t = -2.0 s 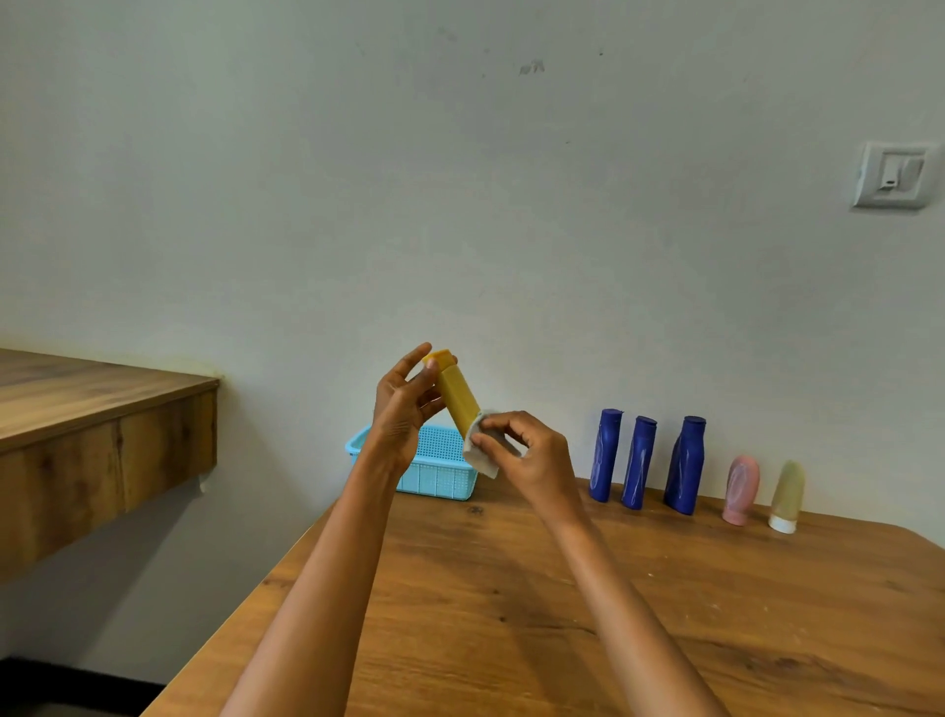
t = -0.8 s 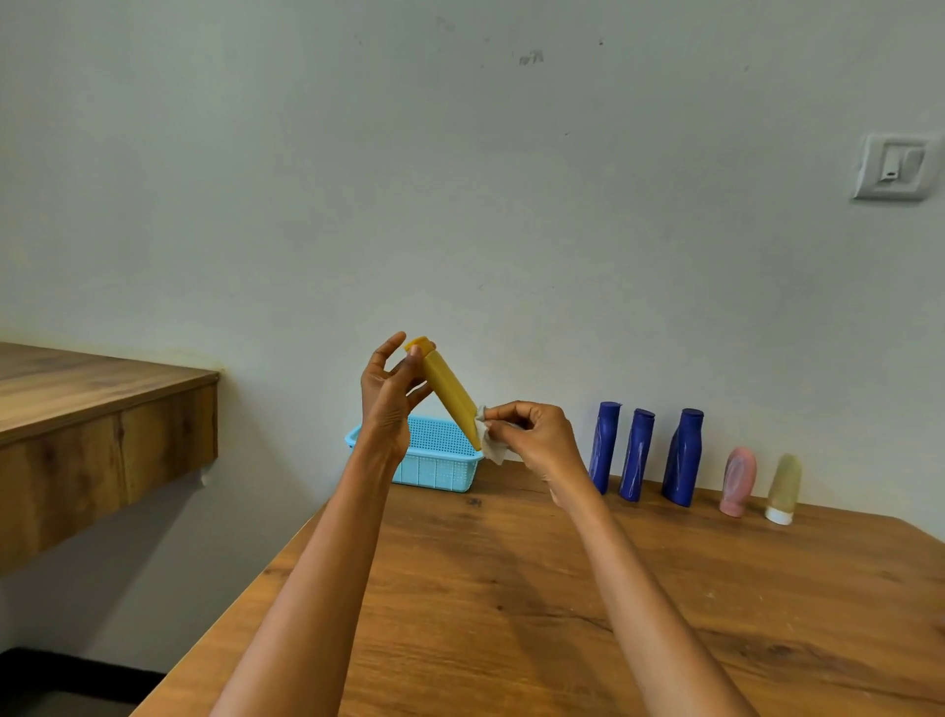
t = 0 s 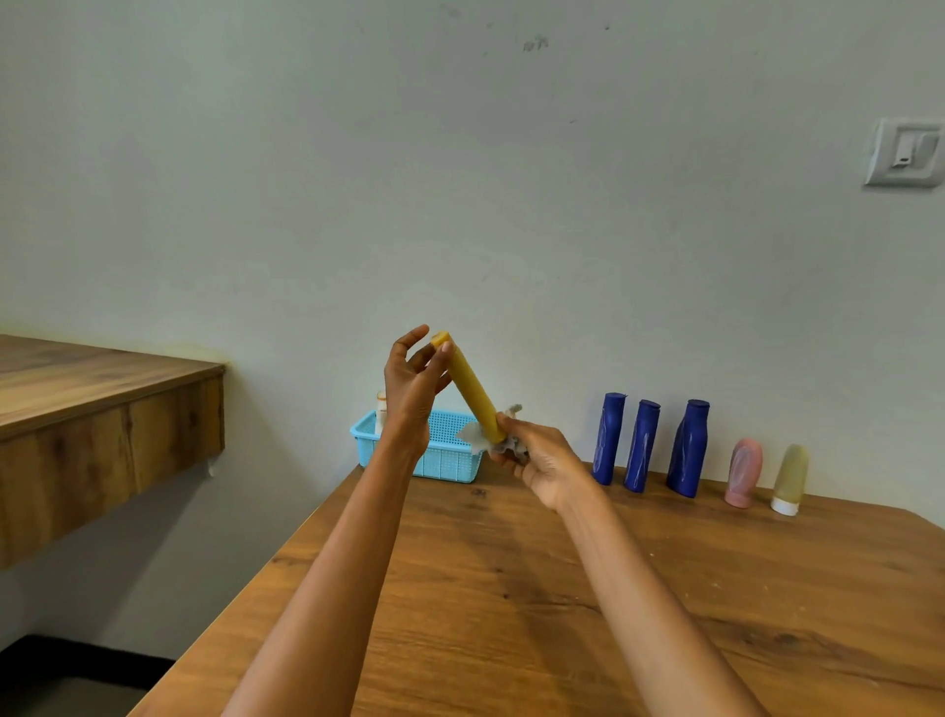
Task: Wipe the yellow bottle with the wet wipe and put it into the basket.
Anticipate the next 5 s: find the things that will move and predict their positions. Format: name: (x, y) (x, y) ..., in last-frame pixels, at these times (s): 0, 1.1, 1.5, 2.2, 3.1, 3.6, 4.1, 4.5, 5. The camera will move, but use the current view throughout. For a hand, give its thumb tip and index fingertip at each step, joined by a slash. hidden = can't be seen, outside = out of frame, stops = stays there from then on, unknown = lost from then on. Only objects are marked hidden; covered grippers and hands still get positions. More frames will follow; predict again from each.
yellow bottle: (471, 389) (485, 401) (508, 433) (496, 431) (493, 439) (514, 448) (513, 416) (494, 398) (496, 392)
white wet wipe: (495, 438) (521, 457) (522, 396) (496, 397) (499, 381) (534, 395) (533, 412) (523, 450) (519, 457)
left hand: (448, 345)/(427, 329) (463, 355)/(445, 333) (504, 379)/(497, 353) (487, 373)/(474, 355) (513, 401)/(504, 345) (548, 428)/(530, 359) (521, 381)/(503, 329) (484, 361)/(469, 328) (500, 366)/(474, 327)
right hand: (495, 412)/(489, 425) (508, 434)/(508, 426) (512, 371)/(513, 366) (491, 403)/(490, 403) (508, 390)/(496, 371) (554, 378)/(540, 374) (532, 390)/(520, 389) (522, 424)/(508, 428) (521, 440)/(516, 446)

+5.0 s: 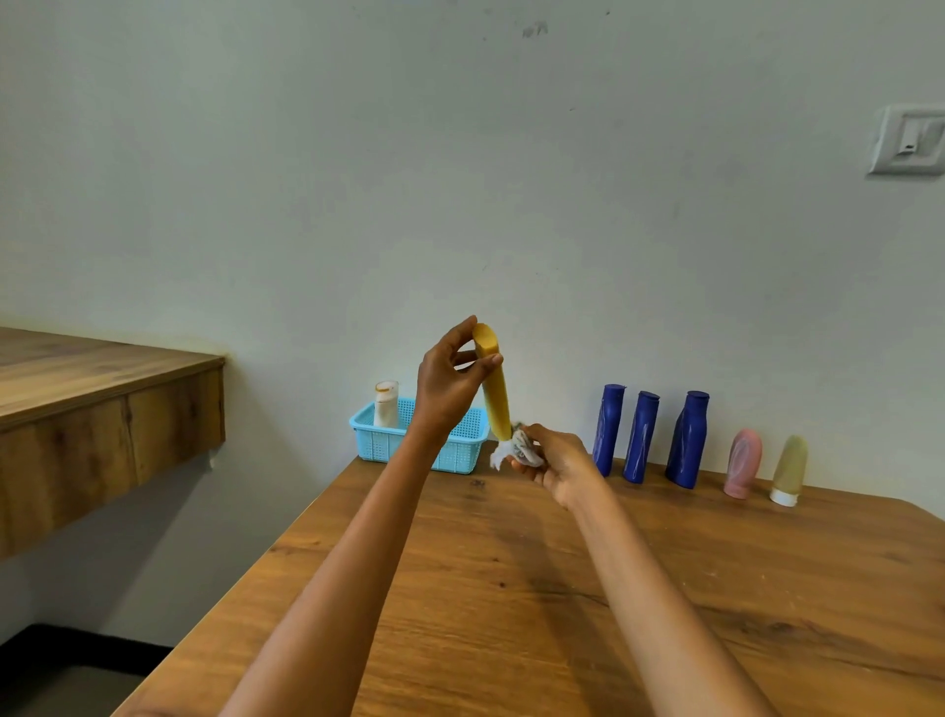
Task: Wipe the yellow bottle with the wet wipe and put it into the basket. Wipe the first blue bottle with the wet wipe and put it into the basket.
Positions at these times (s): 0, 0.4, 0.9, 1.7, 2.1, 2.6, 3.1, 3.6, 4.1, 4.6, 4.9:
yellow bottle: (493, 383) (497, 416) (506, 410) (478, 398) (402, 326) (392, 374) (391, 379) (396, 389) stops
white wet wipe: (517, 448) (521, 423) (530, 450) (519, 423) (467, 365) (445, 397) (436, 404) (434, 406) (468, 385) (625, 353) (651, 358)
left hand: (498, 356)/(471, 318) (512, 384)/(488, 345) (504, 377)/(493, 345) (477, 364)/(443, 333) (409, 296)/(377, 277) (408, 346)/(382, 324) (387, 374)/(390, 354) (375, 373)/(385, 352) (432, 351)/(434, 337) (595, 384)/(580, 369) (622, 392)/(615, 381)
right hand: (519, 431)/(513, 437) (514, 395)/(508, 400) (521, 425)/(516, 424) (517, 406)/(511, 400) (463, 351)/(460, 349) (446, 383)/(442, 382) (435, 391)/(432, 389) (433, 395)/(429, 394) (466, 377)/(475, 362) (632, 356)/(620, 342) (656, 356)/(647, 345)

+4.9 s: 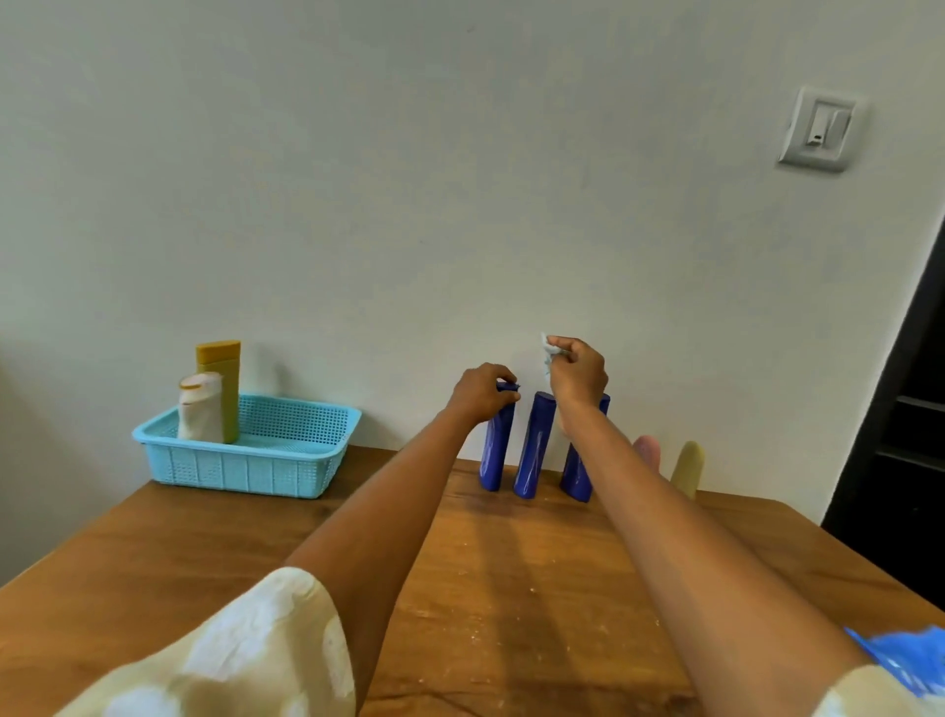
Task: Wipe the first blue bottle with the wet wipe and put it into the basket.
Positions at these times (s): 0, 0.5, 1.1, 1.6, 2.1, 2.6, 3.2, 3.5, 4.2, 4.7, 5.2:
white wet wipe: (551, 353) (469, 356) (399, 358) (419, 375) (410, 379) (392, 381) (391, 393) (431, 404) (435, 448) (436, 420) (405, 432)
dark blue bottle: (498, 436) (465, 433) (408, 420) (419, 417) (389, 392) (377, 396) (353, 375) (393, 414) (398, 438) (410, 479) (389, 449)
left hand: (517, 392)/(510, 378) (460, 366)/(453, 359) (381, 339)/(385, 334) (379, 341)/(388, 326) (342, 321)/(348, 308) (335, 329)/(338, 316) (302, 319)/(302, 304) (352, 346)/(357, 329) (368, 366)/(377, 349) (402, 408)/(409, 387) (360, 376)/(361, 368)
right hand: (556, 352)/(547, 338) (480, 348)/(467, 327) (409, 365)/(398, 351) (423, 371)/(417, 364) (428, 385)/(410, 376) (399, 397)/(380, 380) (398, 413)/(381, 390) (442, 412)/(430, 393) (439, 437)/(421, 432) (428, 404)/(418, 380) (399, 414)/(410, 412)

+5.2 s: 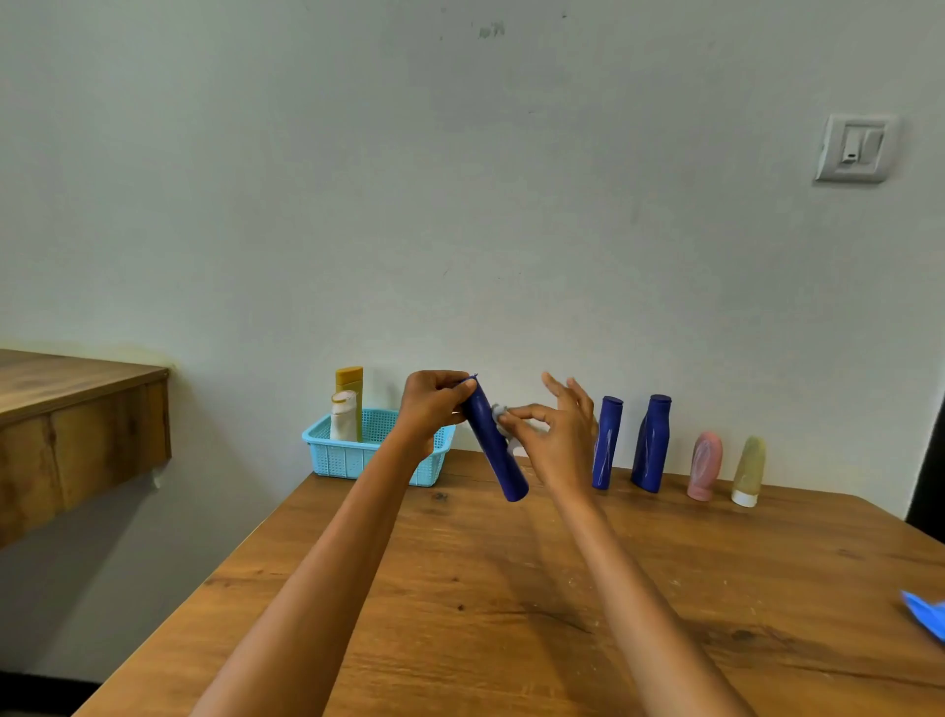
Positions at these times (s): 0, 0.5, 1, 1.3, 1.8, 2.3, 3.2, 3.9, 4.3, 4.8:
white wet wipe: (505, 426) (504, 430) (505, 446) (491, 438) (506, 495) (499, 460) (495, 454) (488, 447) (494, 447) (501, 423)
dark blue bottle: (492, 441) (486, 436) (478, 459) (476, 469) (473, 465) (471, 468) (470, 470) (470, 471) (484, 462) (493, 430)
left hand: (470, 385)/(467, 379) (469, 379)/(463, 375) (481, 401)/(466, 398) (493, 412)/(472, 406) (487, 408)/(464, 414) (499, 410)/(471, 411) (476, 412)/(476, 406) (480, 427)/(478, 413) (484, 415)/(481, 395) (479, 378)/(471, 364)
right hand: (500, 412)/(507, 411) (501, 422)/(506, 419) (487, 441)/(499, 441) (485, 434)/(490, 436) (496, 475)/(496, 496) (501, 437)/(496, 445) (486, 447)/(489, 441) (487, 456)/(485, 443) (492, 439)/(494, 438) (498, 407)/(500, 404)

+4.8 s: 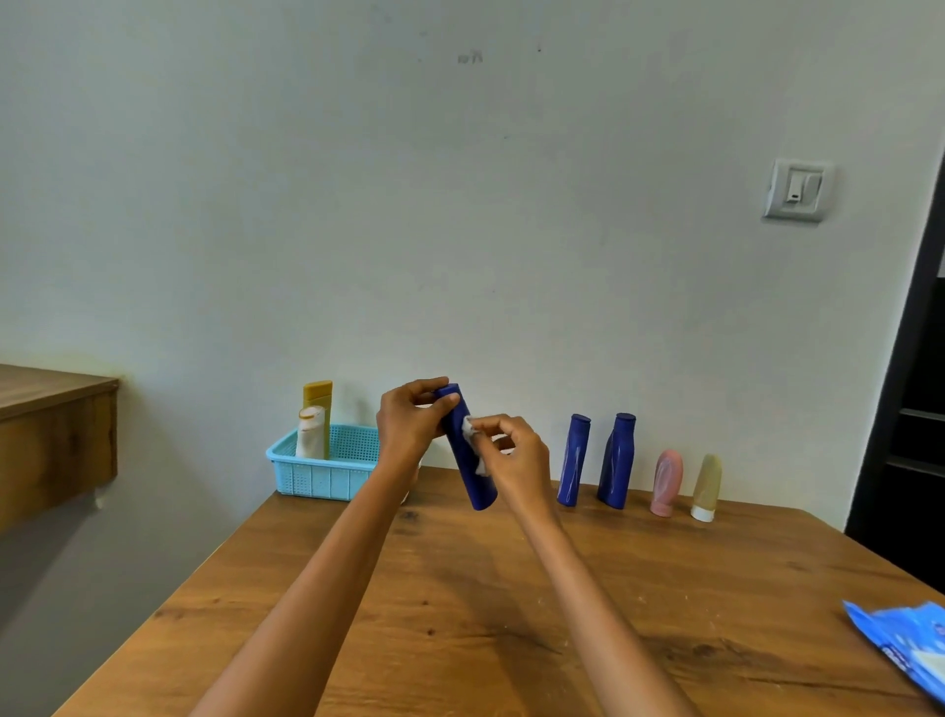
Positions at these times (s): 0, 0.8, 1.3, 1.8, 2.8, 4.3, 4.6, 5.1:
white wet wipe: (474, 441) (487, 469) (474, 471) (476, 450) (491, 480) (478, 450) (491, 485) (475, 441)
dark blue bottle: (465, 448) (463, 446) (446, 436) (465, 449) stops
left hand: (452, 395)/(444, 381) (452, 404)/(438, 389) (434, 388)/(413, 379) (452, 402)/(439, 389) (459, 407)/(449, 393) (463, 413)/(453, 396) (460, 407)/(449, 388) (464, 408)/(442, 400)
right hand: (471, 425)/(473, 422) (485, 448)/(489, 446) (470, 449)/(472, 448) (473, 429)/(474, 430) (495, 463)/(487, 459) (481, 435)/(480, 430) (488, 461)/(490, 465) (477, 424)/(478, 426)

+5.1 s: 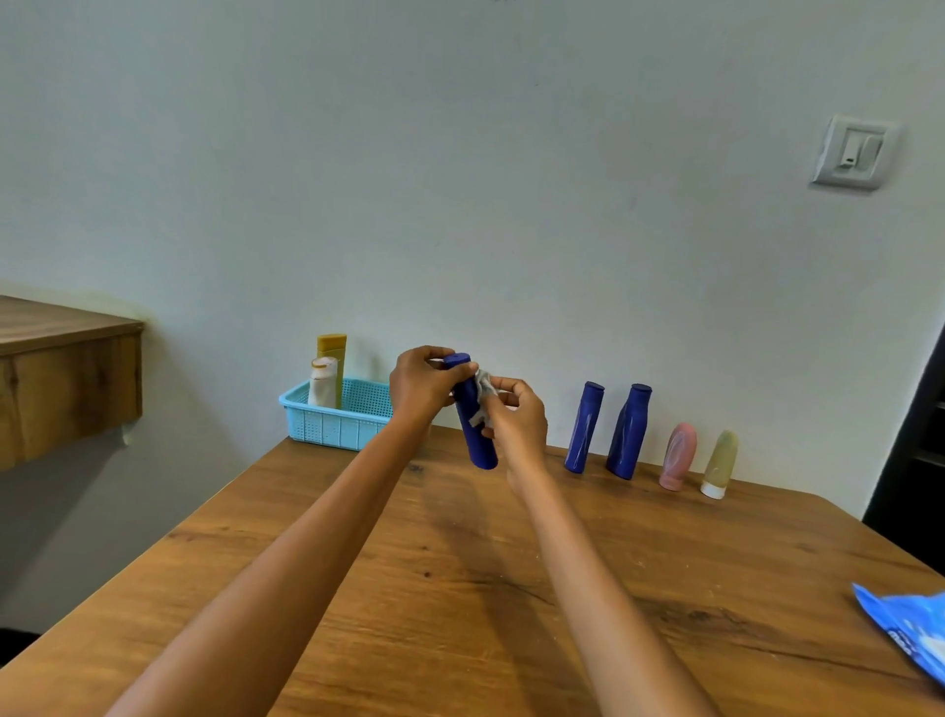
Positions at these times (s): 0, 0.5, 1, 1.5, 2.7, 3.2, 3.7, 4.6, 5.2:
white wet wipe: (483, 398) (498, 442) (503, 397) (504, 406) (492, 445) (509, 433) (503, 457) (472, 404) (481, 398)
dark blue bottle: (471, 412) (476, 416) (478, 441) (472, 448) (467, 442) (479, 410) (484, 399) (465, 377) (467, 386)
left hand: (474, 364)/(453, 355) (476, 373)/(477, 355) (488, 406)/(491, 385) (491, 404)/(477, 375) (481, 406)/(483, 383) (478, 373)/(470, 345) (476, 367)/(459, 341) (454, 356)/(433, 332) (472, 374)/(458, 351)
right hand: (486, 380)/(487, 384) (498, 426)/(497, 423) (508, 384)/(504, 376) (499, 401)/(496, 395) (490, 423)/(482, 427) (508, 421)/(502, 416) (506, 424)/(497, 442) (465, 432)/(471, 396) (474, 425)/(489, 384)

